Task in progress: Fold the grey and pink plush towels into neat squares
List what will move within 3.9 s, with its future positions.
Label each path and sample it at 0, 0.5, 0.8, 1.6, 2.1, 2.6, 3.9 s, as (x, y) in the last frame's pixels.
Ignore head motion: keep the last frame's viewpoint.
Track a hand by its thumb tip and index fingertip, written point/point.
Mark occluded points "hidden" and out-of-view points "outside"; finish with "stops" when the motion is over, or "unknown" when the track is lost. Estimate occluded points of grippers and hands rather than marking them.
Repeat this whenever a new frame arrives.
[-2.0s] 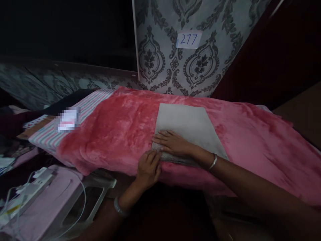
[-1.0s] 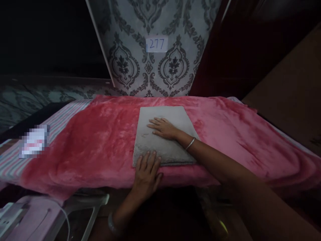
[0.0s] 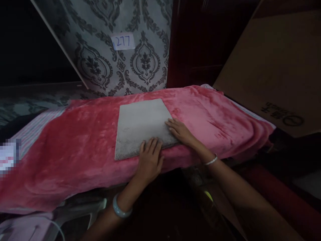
left hand: (163, 156)/(164, 142) (161, 158)/(165, 145) (145, 157)/(145, 144) (149, 159)/(150, 150) (133, 160)/(132, 149) (132, 162)/(132, 152) (124, 165)/(122, 156)
right hand: (168, 130)/(164, 123) (173, 145)/(168, 136) (169, 150)/(164, 140) (165, 140)/(163, 130) (133, 152)/(129, 142) (137, 144)/(129, 138) (140, 149)/(135, 138)

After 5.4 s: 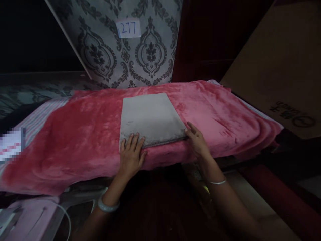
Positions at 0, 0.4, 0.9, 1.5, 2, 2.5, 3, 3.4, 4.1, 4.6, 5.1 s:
grey plush towel: (149, 117) (149, 117) (149, 118) (148, 117) (153, 123) stops
left hand: (145, 150)/(144, 138) (146, 147)/(146, 138) (152, 144)/(154, 136) (148, 141)/(152, 136) (150, 123)/(152, 114) (140, 104)/(135, 100) (163, 108)/(164, 102) (166, 103)/(165, 98) (167, 101)/(166, 97) (137, 113)/(138, 106) (145, 131)/(149, 118)
right hand: (183, 129)/(184, 122) (176, 136)/(177, 135) (171, 141)/(175, 137) (161, 134)/(164, 131) (170, 141)/(172, 135) (172, 139)/(173, 135) (173, 136)/(172, 136) (175, 135)/(172, 138) (174, 136)/(172, 137) (172, 140)/(175, 136) (172, 141)/(175, 136)

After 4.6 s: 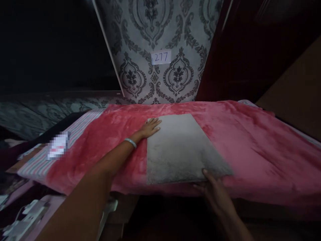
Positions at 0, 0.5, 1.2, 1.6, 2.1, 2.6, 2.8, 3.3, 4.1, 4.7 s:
left hand: (160, 129)/(161, 122) (169, 151)/(173, 137) (149, 156)/(148, 146) (143, 171)/(143, 162) (150, 161)/(157, 156) (152, 163)/(155, 153) (156, 166)/(158, 155) (153, 170)/(156, 179) (181, 134)/(182, 125) (196, 132)/(198, 125)
right hand: (201, 170)/(202, 163) (200, 171)/(203, 163) (203, 168)/(202, 163) (194, 167)/(193, 162) (193, 166)/(194, 161) (231, 171)/(226, 169) (228, 159)/(223, 157) (218, 157)/(215, 148) (177, 168)/(173, 153) (188, 158)/(186, 144)

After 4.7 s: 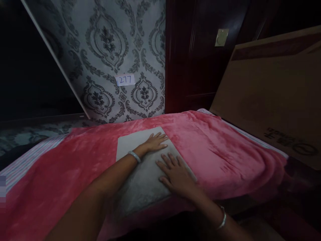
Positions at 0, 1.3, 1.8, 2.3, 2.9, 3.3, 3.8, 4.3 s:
grey plush towel: (148, 164) (149, 162) (146, 166) (147, 166) (148, 171) (149, 171) (144, 164) (142, 166)
left hand: (166, 145)/(168, 138) (120, 174)/(119, 161) (118, 179)/(118, 166) (117, 179)/(118, 168) (118, 184)/(119, 175) (118, 187)/(119, 177) (112, 183)/(113, 174) (107, 180)/(110, 174)
right hand: (159, 176)/(156, 161) (178, 164)/(179, 152) (187, 176)/(186, 170) (169, 181)/(170, 174) (159, 195)/(165, 181) (158, 198)/(163, 182) (158, 188)/(162, 177) (155, 186)/(160, 179)

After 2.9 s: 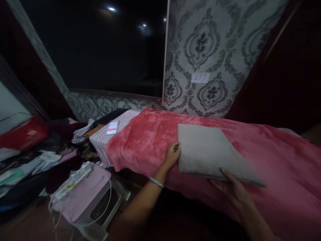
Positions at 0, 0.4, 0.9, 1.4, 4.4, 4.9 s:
grey plush towel: (208, 151) (209, 151) (206, 145) (206, 145) (202, 141) (202, 141)
left hand: (180, 149)/(181, 144) (179, 151)/(181, 145) (178, 145)/(177, 141) (177, 141)/(177, 139) (204, 163)/(209, 151) (200, 164)/(207, 153)
right hand: (218, 170)/(221, 165) (217, 171)/(217, 166) (218, 165)/(221, 161) (218, 161)/(222, 160) (219, 133)/(225, 128) (208, 124)/(211, 126)

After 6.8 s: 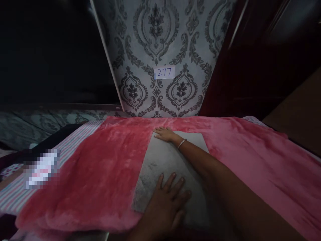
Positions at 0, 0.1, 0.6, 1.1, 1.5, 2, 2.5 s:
grey plush towel: (175, 167) (175, 167) (175, 167) (175, 167) (182, 171) (183, 172) (188, 184)
left hand: (179, 213)/(192, 194) (179, 211)/(192, 194) (177, 206)/(192, 193) (182, 202)/(191, 191) (183, 218)/(190, 197) (181, 210)/(194, 199) (179, 228)/(198, 219)
right hand: (154, 137)/(152, 131) (156, 139)/(153, 131) (176, 137)/(174, 131) (218, 175)/(217, 162) (226, 213)/(219, 200) (219, 217)/(220, 205) (251, 220)/(230, 216)

